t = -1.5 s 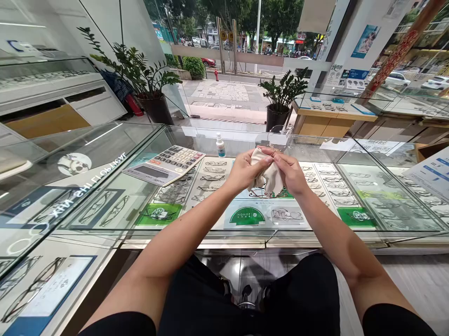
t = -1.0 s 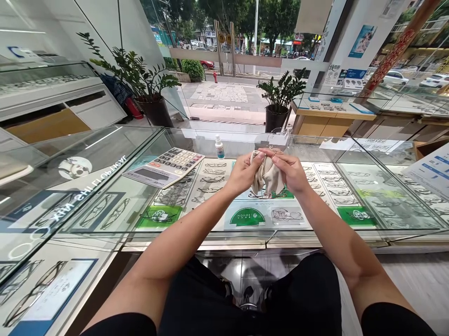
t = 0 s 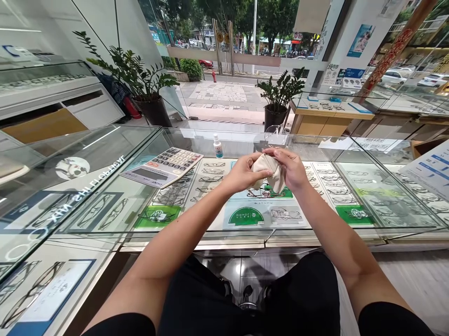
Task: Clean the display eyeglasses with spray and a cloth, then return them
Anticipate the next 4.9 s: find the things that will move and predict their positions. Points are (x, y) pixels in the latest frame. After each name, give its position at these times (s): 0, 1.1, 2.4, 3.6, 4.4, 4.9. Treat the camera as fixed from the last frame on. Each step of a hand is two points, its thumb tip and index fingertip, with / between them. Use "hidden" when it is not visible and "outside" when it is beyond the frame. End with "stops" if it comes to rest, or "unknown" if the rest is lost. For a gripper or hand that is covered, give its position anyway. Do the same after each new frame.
left hand: (279, 175)/(271, 166) (277, 173)/(272, 171) (273, 159)/(267, 157) (272, 159)/(269, 160) (272, 157)/(267, 161) (279, 171)/(273, 163)

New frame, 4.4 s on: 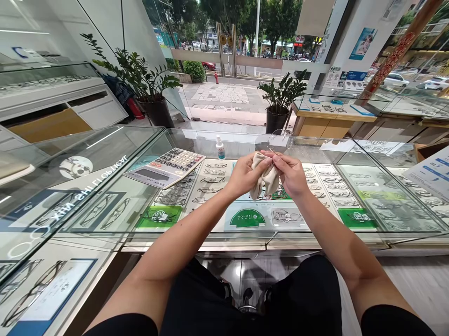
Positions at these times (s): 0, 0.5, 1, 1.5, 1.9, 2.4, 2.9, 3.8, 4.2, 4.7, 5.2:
beige cleaning cloth: (265, 175) (271, 171) (267, 173) (265, 176) (257, 164) (257, 166) (256, 168) stops
thin wire-frame eyeglasses: (272, 153) (276, 151) (278, 148) (271, 153) (266, 163) (262, 167) (266, 166) (267, 165) (266, 165) stops
left hand: (275, 159)/(270, 163) (283, 173)/(275, 165) (276, 166)/(270, 170) (273, 156)/(272, 163) (256, 139)/(256, 158) (259, 146)/(260, 160) (270, 165)/(264, 158) (271, 167)/(264, 156) (272, 165)/(263, 157) (263, 148)/(256, 155) (274, 161)/(262, 159)
right hand: (273, 157)/(265, 156) (276, 152)/(269, 155) (276, 153)/(270, 155) (271, 157)/(265, 156) (273, 158)/(266, 162) (265, 165)/(262, 172) (265, 167)/(264, 174) (266, 165)/(265, 173) (263, 167)/(262, 175) (258, 171)/(260, 182) (259, 171)/(260, 179)

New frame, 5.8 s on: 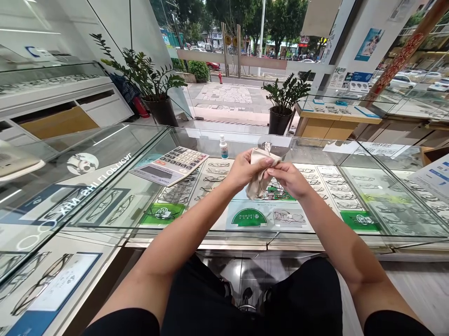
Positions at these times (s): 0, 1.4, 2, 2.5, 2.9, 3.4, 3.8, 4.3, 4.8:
beige cleaning cloth: (260, 171) (244, 164) (251, 160) (250, 160) (230, 149) (240, 151) stops
thin wire-frame eyeglasses: (267, 168) (265, 151) (272, 154) (276, 150) (264, 132) (273, 141) stops
left hand: (278, 159)/(268, 162) (250, 133)/(246, 149) (274, 168)/(269, 138) (274, 170)/(266, 140) (256, 145)/(235, 121) (265, 150)/(246, 131) (265, 151)/(247, 132) stops
right hand: (266, 171)/(264, 179) (281, 155)/(276, 163) (282, 161)/(285, 171) (303, 141)/(298, 144) (317, 136)/(309, 151) (285, 155)/(302, 133) (284, 154)/(296, 139) stops

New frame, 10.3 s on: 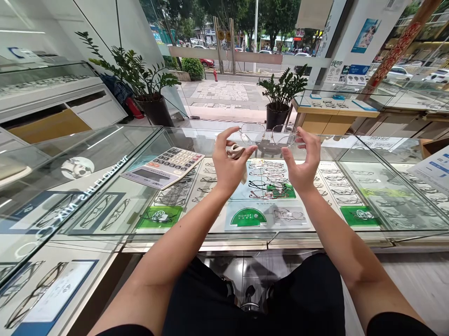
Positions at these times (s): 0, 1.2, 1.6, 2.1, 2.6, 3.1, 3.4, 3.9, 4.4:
beige cleaning cloth: (236, 153) (237, 154) (238, 154) (239, 155) (240, 159) (241, 161) (245, 167) (244, 173) (253, 179)
thin wire-frame eyeglasses: (267, 135) (264, 136) (264, 138) (266, 139) (266, 140) (267, 140) (270, 150) (270, 150) (266, 144)
left hand: (256, 147)/(239, 128) (257, 150)/(238, 125) (258, 151)/(239, 127) (259, 151)/(241, 128) (262, 153)/(242, 128) (261, 152)/(242, 127) (269, 160)/(259, 131) (271, 162)/(263, 133) (274, 155)/(270, 160)
right hand: (282, 149)/(294, 128) (291, 145)/(288, 133) (296, 141)/(288, 136) (298, 140)/(291, 137) (299, 139)/(291, 137) (297, 139)/(291, 138) (284, 146)/(281, 153) (274, 155)/(274, 160) (273, 153)/(271, 157)

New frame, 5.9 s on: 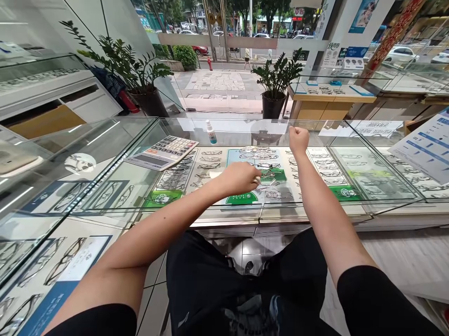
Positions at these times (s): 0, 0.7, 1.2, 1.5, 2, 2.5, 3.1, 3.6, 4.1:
beige cleaning cloth: (255, 179) (217, 175) (255, 167) (255, 162) (255, 172) (253, 159) (230, 163) (222, 147) (221, 148)
dark reddish-frame eyeglasses: hidden hidden hidden hidden hidden hidden (256, 158) (236, 122) (234, 121)
left hand: (250, 183)/(251, 187) (253, 179)/(252, 183) (255, 173)/(254, 172) (256, 167)/(254, 166) (255, 180)/(254, 179) (253, 165)/(252, 164) (255, 160)/(254, 161) (235, 126)/(232, 129) (234, 122)/(231, 126)
right hand: (291, 128)/(296, 137) (288, 128)/(295, 136) (287, 129)/(294, 137) (286, 129)/(292, 137) (285, 129)/(291, 137) (284, 129)/(290, 138) (284, 130)/(290, 139) (278, 128)/(287, 139) (236, 128)/(239, 133)

